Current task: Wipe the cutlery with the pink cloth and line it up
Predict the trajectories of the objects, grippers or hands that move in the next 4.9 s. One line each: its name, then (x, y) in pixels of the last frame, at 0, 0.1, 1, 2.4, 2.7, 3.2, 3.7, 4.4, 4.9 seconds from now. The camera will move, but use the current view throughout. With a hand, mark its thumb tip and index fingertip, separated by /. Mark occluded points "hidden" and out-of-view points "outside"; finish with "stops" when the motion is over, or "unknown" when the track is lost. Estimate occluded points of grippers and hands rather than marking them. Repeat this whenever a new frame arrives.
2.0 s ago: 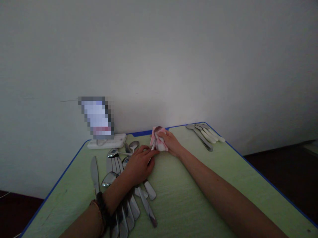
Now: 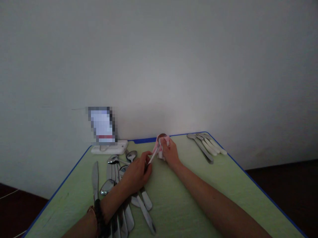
left hand: (150, 165)/(153, 155) (152, 167)/(154, 155) (148, 158)/(151, 154) (150, 164)/(154, 162) (150, 162)/(153, 160) (150, 161)/(150, 154) (148, 159)/(151, 156) (151, 163)/(154, 164) (153, 166)/(156, 167)
right hand: (161, 138)/(161, 143) (163, 136)/(162, 143) (164, 134)/(161, 142) (167, 132)/(163, 140) (158, 137)/(158, 146) (162, 134)/(161, 138) (158, 138)/(156, 143) stops

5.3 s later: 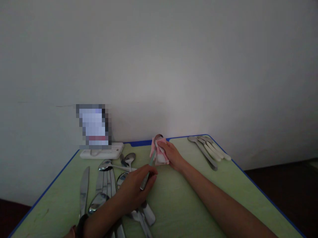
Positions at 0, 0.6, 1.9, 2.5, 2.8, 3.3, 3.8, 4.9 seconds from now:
left hand: (154, 176)/(157, 177) (154, 178)/(157, 178) (155, 179)/(158, 178) (155, 180)/(158, 179) (156, 180)/(159, 179) (155, 181)/(157, 181) (155, 180)/(157, 181) (157, 182)/(157, 183)

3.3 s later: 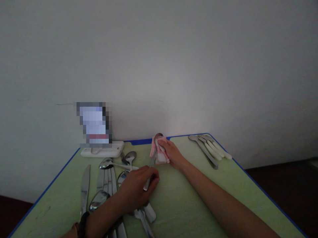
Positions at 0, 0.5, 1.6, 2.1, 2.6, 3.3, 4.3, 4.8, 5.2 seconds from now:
pink and white cloth: (160, 151) (160, 150) (160, 147) (160, 148) (161, 147) (161, 149) (164, 145) stops
left hand: (156, 179)/(157, 180) (156, 178)/(157, 179) (157, 181)/(158, 182) (157, 180)/(158, 182) (158, 182)/(161, 182) (145, 159)/(150, 153) (140, 160)/(151, 153) (149, 167)/(154, 159) (149, 164)/(154, 156)
right hand: (158, 140)/(157, 144) (159, 139)/(158, 143) (160, 138)/(159, 141) (159, 145)/(158, 141) (158, 140)/(159, 140) (160, 147)/(157, 141) (162, 136)/(159, 138) (160, 137)/(157, 140) (166, 133)/(156, 141)

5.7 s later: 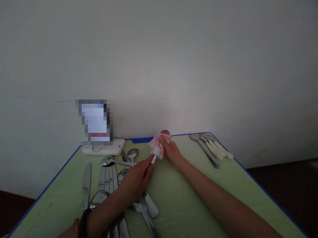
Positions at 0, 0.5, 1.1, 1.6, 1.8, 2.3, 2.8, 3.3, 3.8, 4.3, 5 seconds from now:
pink and white cloth: (160, 144) (165, 141) (161, 144) (165, 140) (163, 142) (164, 140) (165, 141) (163, 143) (164, 143) (168, 141) (166, 142)
long-handled metal spoon: (156, 155) (158, 154) (154, 155) (161, 156) (161, 156) (159, 156) (153, 155) (152, 155) (155, 157) (165, 158) (161, 155)
left hand: (152, 165)/(155, 156) (151, 164)/(155, 156) (152, 166)/(154, 155) (157, 179)/(164, 175) (157, 180)/(165, 177) (155, 178)/(160, 182) (138, 171)/(139, 183) (136, 168)/(135, 179) (146, 172)/(144, 183) (158, 186)/(162, 186) (156, 179)/(162, 179)
right hand: (160, 137)/(155, 146) (169, 132)/(162, 142) (163, 135)/(161, 141) (168, 130)/(164, 132) (165, 132)/(160, 136) (167, 132)/(162, 134) (172, 130)/(163, 135) (161, 139)/(159, 139) (159, 138)/(159, 143) (167, 132)/(164, 140) (167, 132)/(162, 136)

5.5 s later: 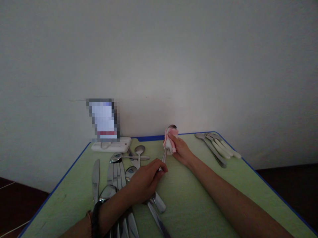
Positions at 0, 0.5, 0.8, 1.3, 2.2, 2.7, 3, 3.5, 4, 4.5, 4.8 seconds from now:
pink and white cloth: (170, 141) (169, 142) (168, 142) (169, 143) (168, 143) (171, 139) (166, 146) (164, 151) (168, 142) (166, 146) (162, 154)
long-handled metal spoon: (166, 151) (166, 151) (164, 150) (165, 152) (165, 151) (167, 146) (164, 144) (163, 142) (165, 146) (164, 147) (164, 143)
left hand: (161, 172)/(166, 172) (162, 172)/(167, 172) (161, 170)/(166, 170) (161, 174)/(167, 178) (164, 175)/(168, 174) (162, 165)/(164, 156) (162, 163)/(161, 175) (161, 162)/(160, 175) (161, 162)/(164, 171) (163, 165)/(159, 174) (161, 161)/(158, 176)
right hand: (168, 133)/(166, 141) (169, 132)/(165, 139) (168, 133)/(165, 141) (168, 133)/(165, 140) (166, 134)/(165, 141) (171, 131)/(167, 136) (165, 139)/(161, 146) (160, 151)/(159, 153) (169, 134)/(165, 139) (167, 141)/(163, 144) (161, 153)/(159, 155)

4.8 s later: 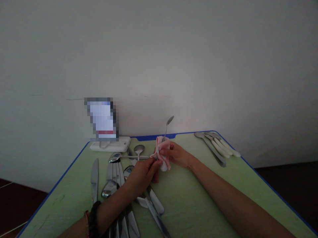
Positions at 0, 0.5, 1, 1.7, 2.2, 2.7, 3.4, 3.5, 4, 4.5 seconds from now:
left hand: (160, 160)/(157, 175) (158, 157)/(162, 172) (162, 160)/(162, 169) (161, 162)/(163, 175) (163, 165)/(163, 172) (164, 165)/(161, 172) (162, 161)/(161, 169) (162, 161)/(160, 170) (161, 159)/(160, 167) (160, 158)/(156, 170)
right hand: (160, 152)/(159, 154) (164, 151)/(158, 151) (164, 151)/(158, 153) (165, 157)/(157, 154) (164, 155)/(156, 154) (163, 154)/(158, 155) (161, 154)/(156, 157) (161, 153)/(157, 157) (162, 149)/(158, 154) (163, 142)/(160, 146)

